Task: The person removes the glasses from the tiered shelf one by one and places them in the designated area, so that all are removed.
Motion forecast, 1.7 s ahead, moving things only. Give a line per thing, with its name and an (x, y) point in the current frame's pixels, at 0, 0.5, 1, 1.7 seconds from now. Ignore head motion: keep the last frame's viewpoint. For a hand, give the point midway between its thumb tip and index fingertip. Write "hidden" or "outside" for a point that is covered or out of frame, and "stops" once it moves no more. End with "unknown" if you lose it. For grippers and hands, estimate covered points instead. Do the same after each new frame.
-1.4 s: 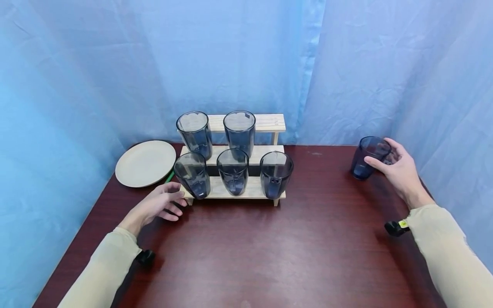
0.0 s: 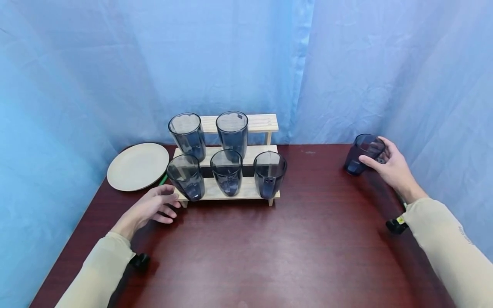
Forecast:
right hand: (374, 146) (380, 139) (364, 117) (276, 113)

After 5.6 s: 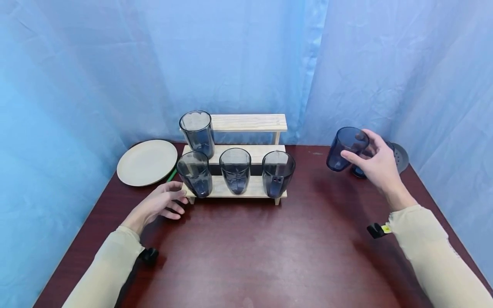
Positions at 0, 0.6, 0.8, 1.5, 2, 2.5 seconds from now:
dark blue drinking glass: (346, 149) (342, 160) (341, 160) (339, 158) stops
right hand: (355, 141) (352, 151) (351, 150) (346, 150) (347, 145) (331, 121)

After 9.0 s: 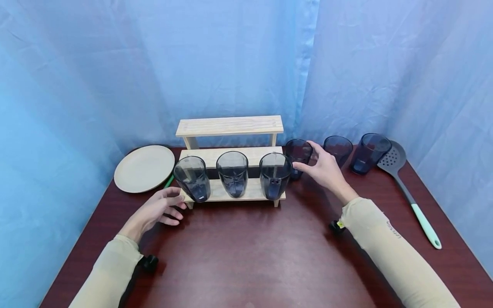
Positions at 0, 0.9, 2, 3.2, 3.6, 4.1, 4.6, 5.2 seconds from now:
dark blue drinking glass: (274, 176) (274, 176) (274, 176) (274, 176) (275, 176) (308, 170) (359, 170) (378, 180)
right hand: (303, 152) (304, 149) (285, 169) (278, 170) (279, 170) (311, 164) (365, 164) (385, 171)

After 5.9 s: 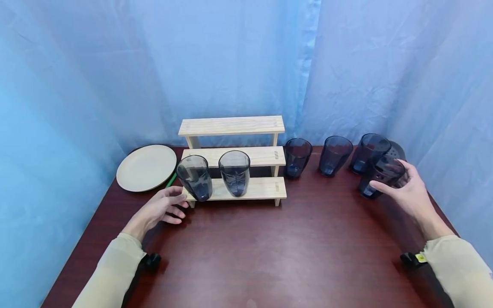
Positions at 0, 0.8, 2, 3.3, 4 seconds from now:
right hand: (388, 169) (387, 169) (371, 149) (242, 165) (240, 167)

